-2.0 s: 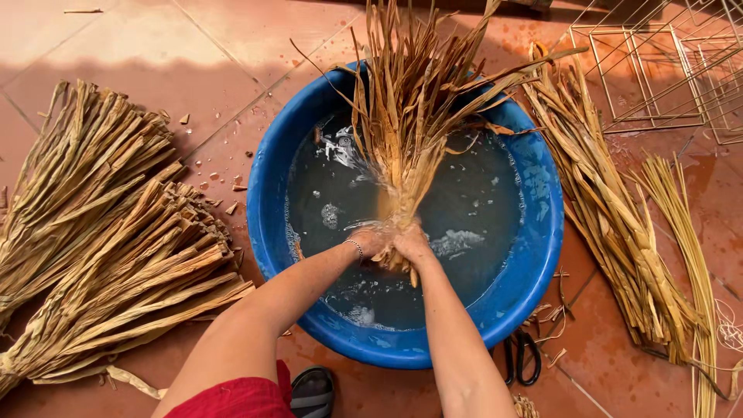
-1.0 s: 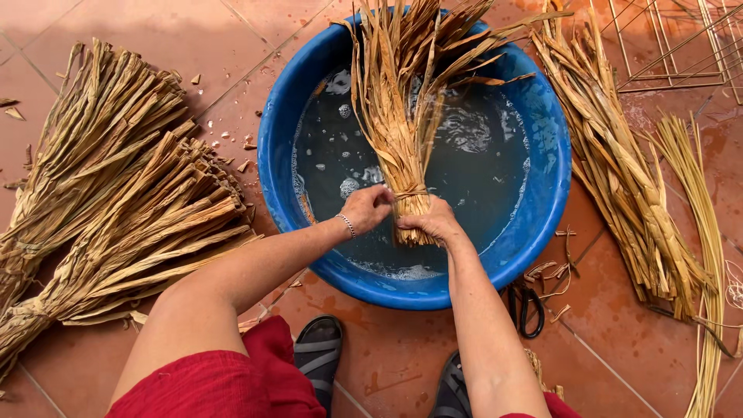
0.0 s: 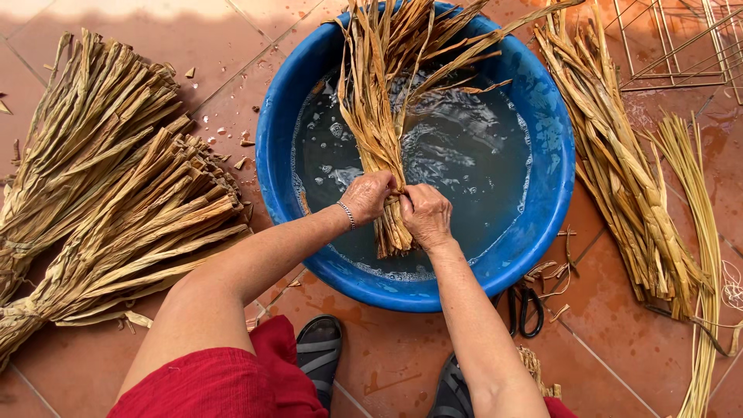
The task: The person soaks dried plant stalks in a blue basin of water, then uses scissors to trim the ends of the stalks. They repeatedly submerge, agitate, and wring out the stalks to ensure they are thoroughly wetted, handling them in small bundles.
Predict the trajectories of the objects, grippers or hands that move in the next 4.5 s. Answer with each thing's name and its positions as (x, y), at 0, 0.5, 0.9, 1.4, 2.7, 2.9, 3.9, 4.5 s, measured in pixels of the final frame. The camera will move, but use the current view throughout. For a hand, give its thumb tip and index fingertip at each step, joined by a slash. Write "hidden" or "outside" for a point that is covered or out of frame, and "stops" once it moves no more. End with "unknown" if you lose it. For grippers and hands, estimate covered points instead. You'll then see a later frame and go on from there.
bundle of wet tan stalks: (376, 128) (384, 135) (385, 137) (384, 131) (386, 128) (384, 122) (383, 142) (358, 150)
thin stalk binding strip: (396, 193) (395, 204) (391, 205) (390, 197) (170, 50) (179, 73) (212, 108) (212, 108)
left hand: (390, 190)/(390, 185) (364, 194)/(363, 189) (366, 194)/(366, 192) (339, 186)/(343, 164) (100, 12)/(100, 10) (166, 74)/(161, 64) (393, 156)/(392, 158) (380, 156)/(381, 159)
right hand: (404, 194)/(406, 189) (444, 190)/(440, 200) (369, 229)/(402, 199) (399, 220)/(397, 206) (387, 228)/(429, 169) (398, 225)/(431, 171) (418, 201)/(446, 170) (442, 155)/(446, 165)

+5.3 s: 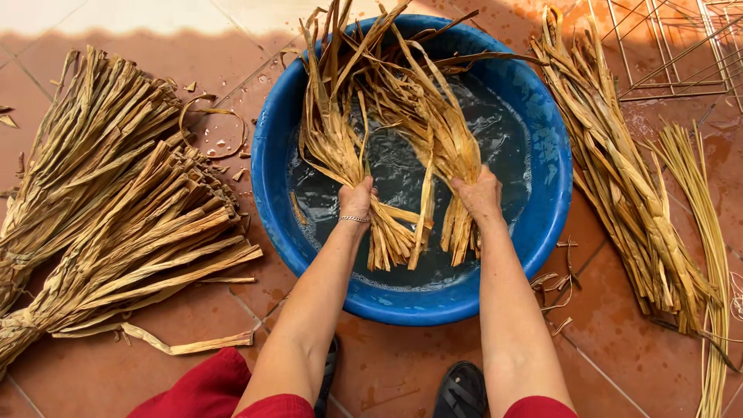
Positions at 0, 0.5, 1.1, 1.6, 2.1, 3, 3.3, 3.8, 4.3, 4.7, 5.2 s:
bundle of wet tan stalks: (340, 157) (348, 158) (337, 147) (345, 147) (346, 157) (327, 150) (344, 154) (332, 157) (328, 160) (342, 159) (351, 171)
bundle of wet tan stalks: (447, 139) (431, 154) stops
left hand: (370, 176)/(369, 179) (386, 179)/(388, 189) (358, 165)/(378, 171) (369, 153)/(381, 170) (390, 186)/(389, 191) (365, 167)/(379, 171) (391, 174)/(402, 178) (380, 172)/(387, 176) (365, 166)/(368, 175) (386, 174)/(380, 173) (372, 177)/(372, 174)
right hand: (451, 181)/(466, 167) (395, 172)/(394, 179) (385, 174)/(402, 162) (367, 230)/(370, 217) (371, 223)/(378, 209) (358, 186)/(374, 180) (399, 175)/(411, 172) (393, 175)/(398, 171) (387, 184)/(375, 198) (406, 187)/(411, 198) (404, 196)/(411, 197)

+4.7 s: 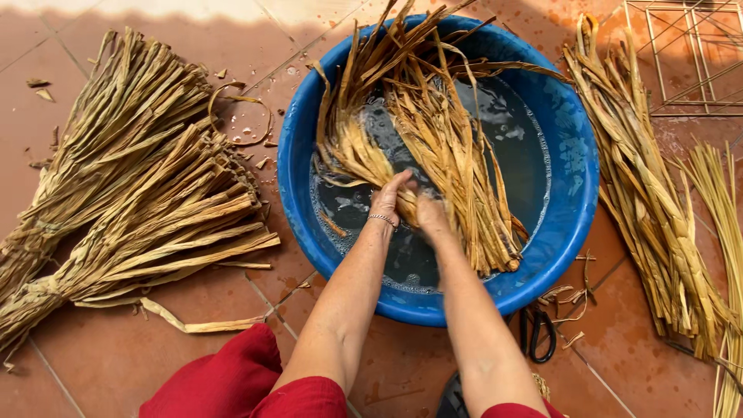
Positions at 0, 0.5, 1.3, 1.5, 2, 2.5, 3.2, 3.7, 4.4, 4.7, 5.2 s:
bundle of wet tan stalks: (360, 157) (369, 169) (375, 166) (369, 173) (379, 209) (404, 200) (398, 218) (391, 241) (407, 216) (412, 199) (389, 186)
left hand: (404, 174)/(398, 172) (389, 176)/(389, 173) (391, 172)/(392, 179) (375, 164)/(382, 175) (370, 164)/(360, 164) (349, 148)/(342, 158) (399, 192)/(398, 195) (324, 141)/(331, 148) (321, 129)/(327, 134) (362, 146)/(311, 118) (408, 190)/(405, 196)
right hand: (421, 188)/(425, 200) (420, 197)/(427, 199) (423, 236)/(423, 223) (409, 254)/(420, 192) (420, 251)/(417, 245) (434, 223)/(434, 218) (418, 260)/(417, 252) (440, 280)/(435, 273) (446, 242)/(447, 232) (449, 229)/(454, 222) (396, 243)/(400, 202)

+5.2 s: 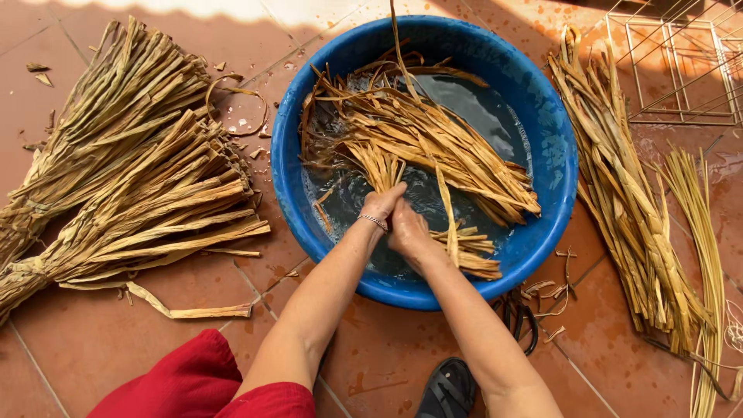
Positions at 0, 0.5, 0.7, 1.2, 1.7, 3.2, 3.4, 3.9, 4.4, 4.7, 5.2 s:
bundle of wet tan stalks: (385, 176) (366, 193) (367, 191) (363, 161) (361, 158) (367, 161) (376, 175) (385, 175) (388, 182) (422, 227) (463, 176)
left hand: (403, 182)/(401, 189) (345, 148)/(351, 157) (364, 147)/(358, 157) (400, 180)/(400, 183) (407, 169)/(405, 167) (374, 236)/(363, 221) (365, 228)/(358, 213) (410, 220)/(384, 226) (414, 191)/(411, 191) (397, 170)/(397, 173) (309, 79)/(325, 91)
right hand: (389, 230)/(395, 192) (411, 233)/(406, 219) (404, 236)/(414, 220) (392, 232)/(404, 198) (458, 177)/(416, 172) (399, 232)/(398, 209) (423, 222)/(431, 201) (414, 225)/(419, 204) (424, 236)/(423, 216) (488, 299)/(468, 262) (603, 279)/(578, 223)

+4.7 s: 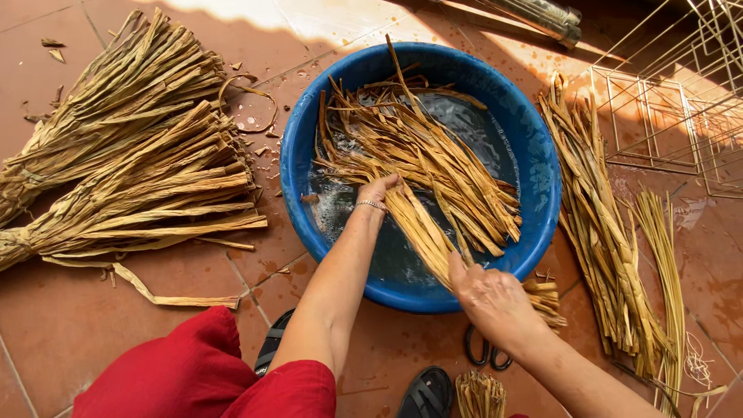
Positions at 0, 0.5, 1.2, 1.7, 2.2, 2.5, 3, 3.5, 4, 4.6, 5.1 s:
bundle of wet tan stalks: (418, 226) (459, 177) (379, 206) (393, 212) (472, 161) (460, 96) (425, 97) (350, 88) (239, 95) (198, 48) (172, 93)
left hand: (396, 175)/(395, 178) (325, 81)/(337, 94) (357, 214)/(373, 182) (367, 216)/(371, 190) (500, 172)/(498, 145) (502, 95)/(491, 82) (483, 28)/(466, 40) outside outside outside (32, 7)/(10, 3)
right hand: (479, 289)/(462, 254) (581, 271)/(561, 220) (410, 226)/(401, 213) (448, 219)/(433, 192) (508, 156)/(498, 137) (563, 142)/(601, 108) (411, 147)/(434, 106) (370, 176)/(378, 169) (363, 193)/(364, 183) outside (302, 86)/(305, 73)

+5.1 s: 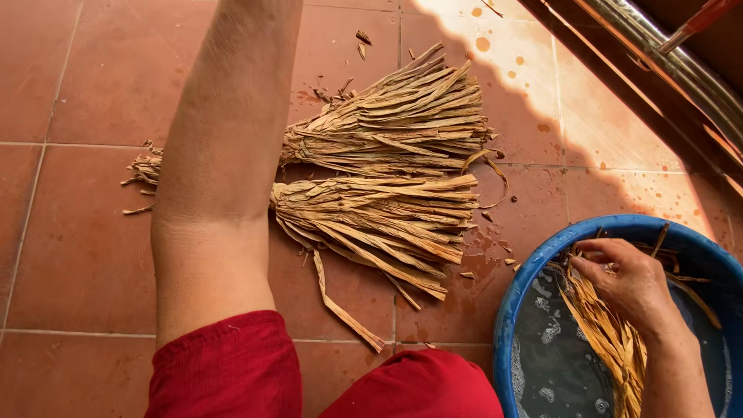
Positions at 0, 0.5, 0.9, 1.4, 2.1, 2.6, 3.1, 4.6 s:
bundle of wet tan stalks: (407, 137) (360, 145) (358, 144) (315, 135) stops
bundle of wet tan stalks: (609, 331) (609, 331) (609, 331) (609, 331) (556, 287) (558, 295) (561, 295) (557, 280)
left hand: (372, 33)/(359, 23) (359, 213)/(376, 210) (335, 224)/(378, 212) (464, 250)/(476, 254) (606, 364)/(591, 351) (561, 310)/(551, 308) (598, 348)/(576, 331) (587, 325)/(571, 320)
right hand: (573, 263)/(579, 245) (583, 310)/(591, 294) (627, 369)/(639, 351) (655, 396)/(703, 370) (572, 362)/(573, 352) (589, 364)/(588, 350) (589, 369)/(577, 351) (545, 363)/(547, 360)

